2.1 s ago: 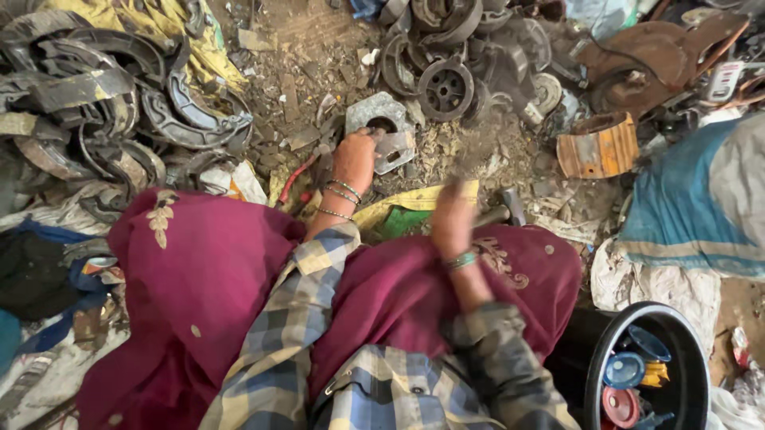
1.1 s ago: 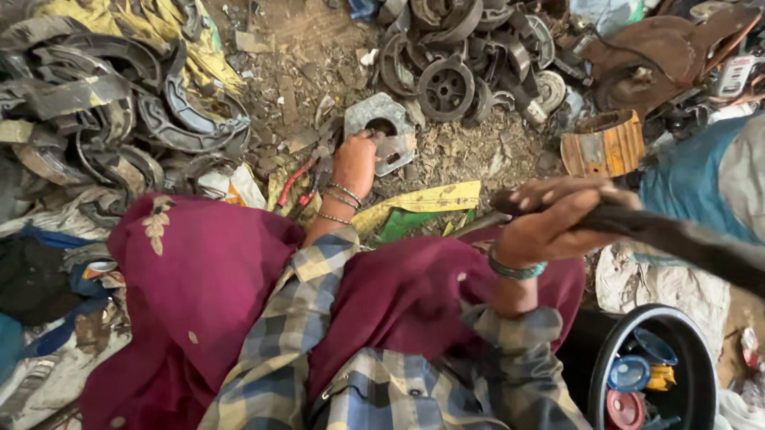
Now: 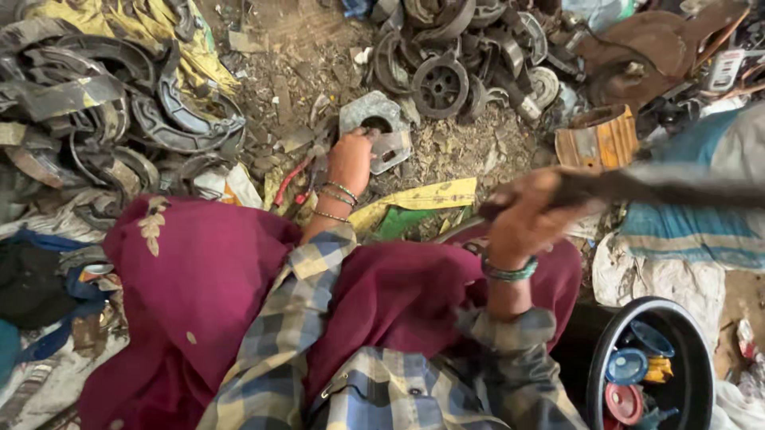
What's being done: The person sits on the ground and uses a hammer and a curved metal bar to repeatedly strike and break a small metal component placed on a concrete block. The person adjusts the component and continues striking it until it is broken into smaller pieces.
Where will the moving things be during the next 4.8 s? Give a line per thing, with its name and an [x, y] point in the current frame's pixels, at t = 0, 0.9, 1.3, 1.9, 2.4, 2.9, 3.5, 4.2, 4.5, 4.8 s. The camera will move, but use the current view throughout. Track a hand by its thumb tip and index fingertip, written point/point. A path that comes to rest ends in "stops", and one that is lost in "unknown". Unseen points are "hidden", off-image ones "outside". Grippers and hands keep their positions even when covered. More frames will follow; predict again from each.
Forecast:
long curved metal bar: [639, 189] [428, 139] [600, 202] [565, 142] [633, 218] [636, 197] [633, 203] [616, 205] [498, 118] [558, 133]
right hand: [534, 187]/[554, 178] [419, 199]/[431, 192] [487, 187]/[498, 181] [462, 189]/[476, 179] [501, 193]/[512, 186] [518, 191]/[533, 184] [514, 193]/[535, 186] [483, 187]/[498, 177] [453, 190]/[467, 188] [451, 189]/[467, 177]

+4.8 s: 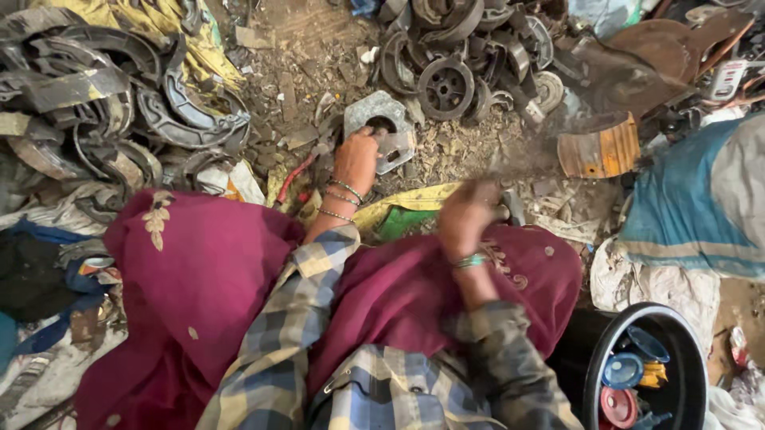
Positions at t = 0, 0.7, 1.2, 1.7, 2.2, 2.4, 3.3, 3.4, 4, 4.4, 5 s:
long curved metal bar: [562, 137] [419, 138] [564, 142] [646, 224] [637, 189] [420, 138] [593, 108] [625, 190] [448, 129] [437, 139] [418, 146]
small curved metal brake shoe: [385, 143] [384, 141] [385, 142] [383, 143] [385, 146] [383, 141] [380, 145] [384, 146] [370, 137] [365, 140] [349, 134]
left hand: [382, 138]/[377, 140] [380, 139]/[378, 139] [381, 138]/[375, 142] [377, 142]/[377, 135] [375, 146]/[372, 150] [379, 142]/[374, 146] [368, 142]/[368, 143] [374, 146]/[375, 144] [366, 148]/[374, 127] [366, 158]/[367, 132] [362, 149]/[345, 114]
right hand: [453, 190]/[469, 179] [428, 198]/[439, 187] [461, 189]/[473, 183] [519, 182]/[535, 174] [525, 181]/[537, 175] [423, 196]/[431, 188] [479, 174]/[491, 171] [492, 176]/[505, 171] [419, 187]/[428, 187] [409, 192]/[418, 190] [391, 196]/[404, 192]

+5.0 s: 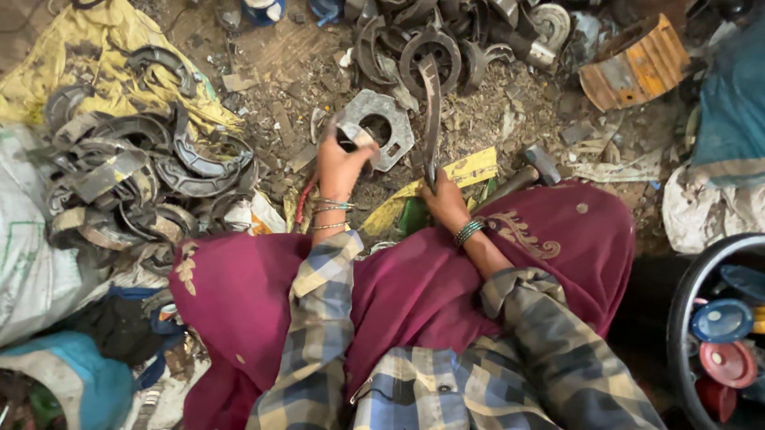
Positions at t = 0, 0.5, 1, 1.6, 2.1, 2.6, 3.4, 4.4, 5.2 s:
long curved metal bar: [433, 124] [430, 126] [430, 128] [425, 142] [457, 106] [428, 141] [458, 153] [454, 131] [519, 88]
small curved metal brake shoe: [356, 134] [375, 129] [380, 136] [386, 136] [399, 139] [404, 137] [402, 129] [413, 139] [415, 143]
left hand: [373, 145]/[348, 116] [358, 129]/[354, 125] [371, 134]/[368, 133] [374, 133]/[379, 138] [396, 135]/[382, 144] [403, 133]/[385, 151] [398, 124]/[390, 144] [417, 136]/[403, 149] [418, 141]/[405, 153]
right hand: [418, 182]/[431, 174] [417, 188]/[428, 183] [416, 188]/[428, 182] [423, 191]/[422, 181] [445, 210]/[463, 175] [442, 219]/[451, 186] [451, 205]/[463, 183] [465, 193]/[477, 169] [484, 191]/[497, 181]

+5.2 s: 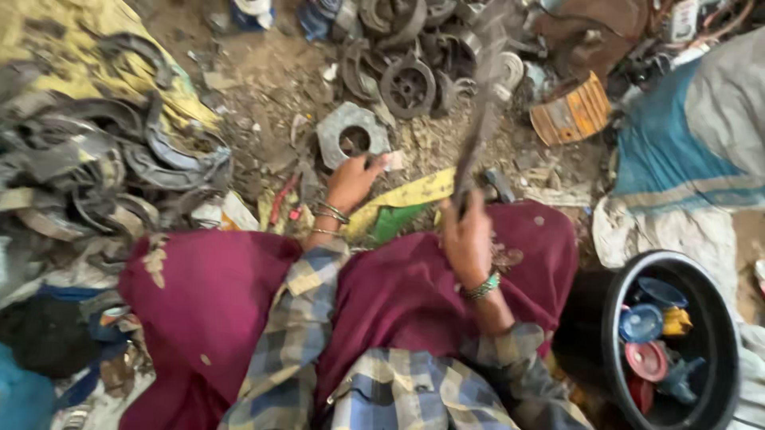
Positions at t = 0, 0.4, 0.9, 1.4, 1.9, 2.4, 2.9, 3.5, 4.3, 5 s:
long curved metal bar: [480, 119] [413, 160] [463, 140] [623, 226] [627, 208] [615, 134] [473, 129] [493, 127] [620, 230] [401, 154]
right hand: [447, 207]/[459, 199] [420, 220]/[431, 203] [444, 212]/[459, 201] [484, 213]/[498, 203] [503, 205]/[517, 195] [487, 202]/[502, 196] [446, 213]/[463, 194] [453, 213]/[464, 207] [479, 207]/[495, 198] [418, 214]/[429, 204]

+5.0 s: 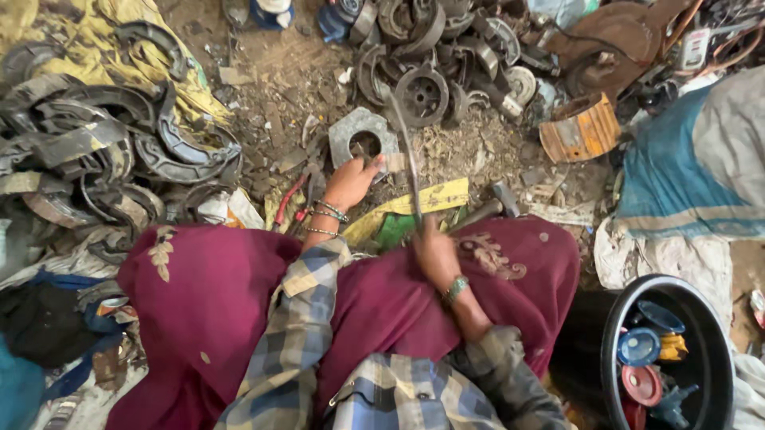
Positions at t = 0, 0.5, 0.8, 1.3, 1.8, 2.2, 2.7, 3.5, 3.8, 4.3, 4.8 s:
long curved metal bar: [410, 161] [591, 220] [484, 140] [429, 149] [418, 163] [623, 242] [631, 211] [412, 164] [631, 212] [594, 113] [472, 132]
right hand: [423, 222]/[435, 213] [461, 218]/[477, 211] [448, 220]/[460, 211] [416, 229]/[430, 216] [413, 227]/[425, 212] [475, 223]/[492, 211] [490, 219]/[505, 211] [414, 232]/[423, 222] [503, 213]/[524, 202] [477, 213]/[491, 205] [442, 217]/[455, 208]

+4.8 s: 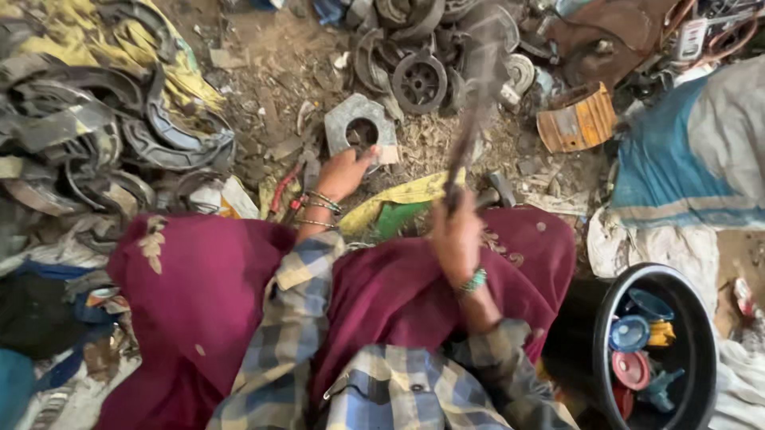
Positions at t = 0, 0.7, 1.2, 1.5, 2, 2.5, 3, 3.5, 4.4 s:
long curved metal bar: [471, 119] [628, 199] [540, 103] [425, 147] [602, 218] [625, 240] [630, 190] [537, 104] [406, 155]
right hand: [439, 206]/[452, 197] [507, 204]/[511, 200] [462, 201]/[472, 199] [423, 207]/[434, 202] [462, 210]/[473, 204] [496, 206]/[507, 196] [493, 204]/[502, 195] [454, 208]/[470, 197] [409, 212]/[426, 203]

